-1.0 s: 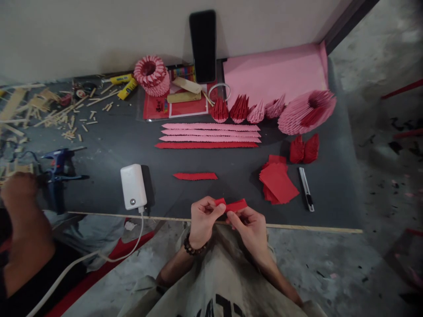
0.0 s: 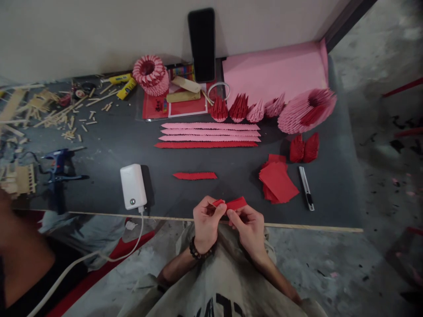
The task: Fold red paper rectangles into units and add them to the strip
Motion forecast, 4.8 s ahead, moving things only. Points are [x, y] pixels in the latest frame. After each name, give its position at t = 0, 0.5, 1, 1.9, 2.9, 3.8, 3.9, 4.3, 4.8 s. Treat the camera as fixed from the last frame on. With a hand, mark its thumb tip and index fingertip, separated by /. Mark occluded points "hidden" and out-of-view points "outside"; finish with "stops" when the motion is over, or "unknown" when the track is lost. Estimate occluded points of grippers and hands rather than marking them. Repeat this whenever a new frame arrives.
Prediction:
red paper rectangle: [231, 204] [235, 204] [239, 217] [234, 208] [227, 209] [228, 207] [226, 203] [225, 206] [221, 203]
left hand: [225, 203]/[221, 209] [232, 204]/[230, 205] [237, 213]/[230, 222] [236, 214]/[227, 220] [228, 210]/[230, 214] [224, 205]/[221, 209] [222, 202]/[218, 210] [219, 205]/[219, 215] [223, 204]/[226, 204]
right hand: [229, 210]/[230, 218] [231, 209]/[232, 217] [250, 218]/[241, 219] [239, 206]/[238, 207] [231, 209]/[230, 207] [238, 216]/[235, 199] [230, 214]/[230, 205] [232, 208]/[230, 212] [229, 207]/[228, 205]

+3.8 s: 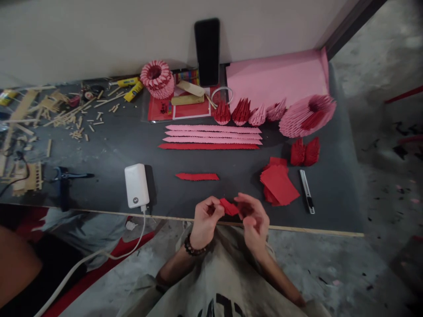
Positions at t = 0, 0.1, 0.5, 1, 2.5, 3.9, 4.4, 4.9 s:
red paper rectangle: [229, 207] [227, 203] [226, 206] [222, 203] [225, 205] [221, 207] stops
left hand: [225, 204]/[222, 209] [224, 202]/[219, 210] [220, 204]/[220, 215] [224, 204]/[227, 205] [223, 203]/[226, 208] [227, 213]/[225, 211] [224, 209]/[219, 208] [222, 206]/[214, 208]
right hand: [239, 216]/[236, 199] [231, 214]/[231, 205] [232, 208]/[230, 212] [230, 207]/[229, 205] [228, 207]/[228, 210] [232, 219]/[226, 217] [228, 209]/[227, 211] [225, 208]/[225, 209]

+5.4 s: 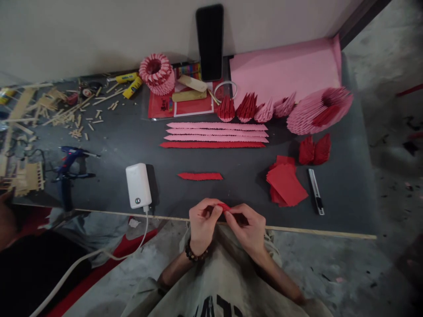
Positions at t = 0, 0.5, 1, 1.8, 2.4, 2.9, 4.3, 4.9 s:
red paper rectangle: [223, 207] [229, 214] [230, 214] [231, 211] [232, 207] [232, 210] [248, 207] [239, 205]
short red strip of folded units: [201, 177] [201, 177] [201, 177] [201, 177] [201, 177] [201, 177] [201, 177] [209, 205]
left hand: [222, 204]/[223, 206] [229, 210]/[230, 213] [229, 210]/[231, 213] [235, 212]/[233, 206] [232, 209]/[231, 209] [233, 213]/[229, 209] [224, 192]/[225, 182] [228, 207]/[228, 198]
right hand: [228, 212]/[228, 215] [238, 216]/[232, 216] [239, 222]/[234, 218] [237, 207]/[235, 209] [236, 206]/[234, 205] [240, 216]/[230, 214] [253, 204]/[252, 204] [241, 205]/[236, 200]

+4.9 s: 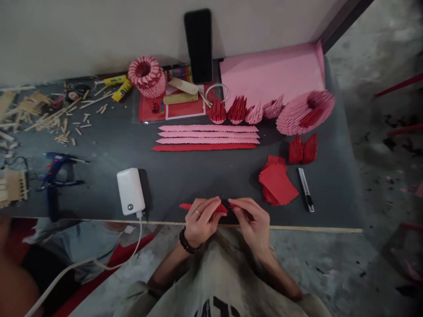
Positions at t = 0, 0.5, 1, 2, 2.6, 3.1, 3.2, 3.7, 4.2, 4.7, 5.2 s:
red paper rectangle: [233, 207] [232, 226] [232, 231] [231, 231] [230, 223] hidden hidden hidden hidden hidden hidden
short red strip of folded units: [204, 208] [203, 220] [203, 222] [201, 222] [200, 220] [197, 199] [196, 191] [193, 185] [191, 179] stops
red paper rectangle: [280, 184] [280, 184] [280, 184] [280, 184] [280, 184] [280, 184] [280, 184] [278, 185] [232, 209] [229, 209] [225, 209]
left hand: [222, 210]/[222, 201] [222, 226]/[223, 220] [217, 226]/[223, 224] [218, 228]/[224, 226] [222, 225]/[227, 227] [213, 202]/[222, 195] [211, 197]/[215, 185] [208, 201]/[208, 185] [223, 211]/[226, 209] [218, 215]/[218, 218] [216, 212]/[215, 211]
right hand: [235, 207]/[230, 202] [235, 225]/[232, 224] [235, 232]/[233, 230] [234, 232]/[232, 231] [233, 224]/[231, 223] [237, 210]/[235, 199] [250, 206]/[251, 195] [280, 208]/[276, 196] [252, 226]/[247, 221] [237, 217]/[241, 212] [235, 209]/[239, 208]

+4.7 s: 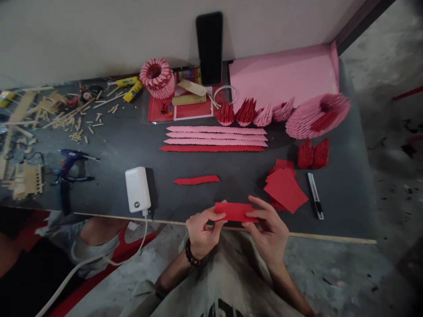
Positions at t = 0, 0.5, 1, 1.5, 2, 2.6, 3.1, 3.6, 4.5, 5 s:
left hand: [223, 217]/[223, 220] [222, 214]/[220, 213] [223, 208]/[222, 206] [224, 208]/[220, 213] [227, 212]/[222, 218] [227, 218]/[224, 205] [229, 219]/[230, 223] [228, 210]/[225, 212] [224, 207]/[220, 197] [230, 212]/[228, 225]
right hand: [243, 220]/[247, 216] [240, 212]/[245, 211] [243, 208]/[253, 196] [242, 210]/[257, 191] [235, 212]/[254, 191] [234, 213]/[234, 215] [230, 219]/[229, 221] [230, 217]/[229, 222] [233, 214]/[231, 221] [244, 221]/[242, 208]

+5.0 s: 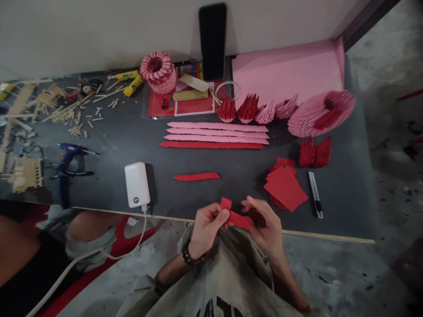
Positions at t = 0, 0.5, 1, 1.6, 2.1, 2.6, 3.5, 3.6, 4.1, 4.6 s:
red paper rectangle: [235, 216] [235, 210] [235, 207] [232, 213] [236, 221] [229, 210] [227, 209] [226, 210] stops
left hand: [229, 209]/[226, 221] [236, 214]/[231, 223] [234, 211]/[234, 215] [228, 213]/[231, 216] [229, 220]/[236, 220] [227, 211]/[222, 217] [228, 208]/[229, 209] [228, 208]/[229, 209] [225, 205]/[228, 210] [225, 205]/[227, 209]
right hand: [242, 218]/[240, 205] [239, 215]/[238, 215] [237, 213]/[238, 207] [234, 213]/[233, 212] [243, 216]/[238, 220] [232, 217]/[232, 216] [232, 212]/[233, 208] [233, 213]/[233, 209] [237, 221]/[227, 217] [231, 215]/[229, 212]

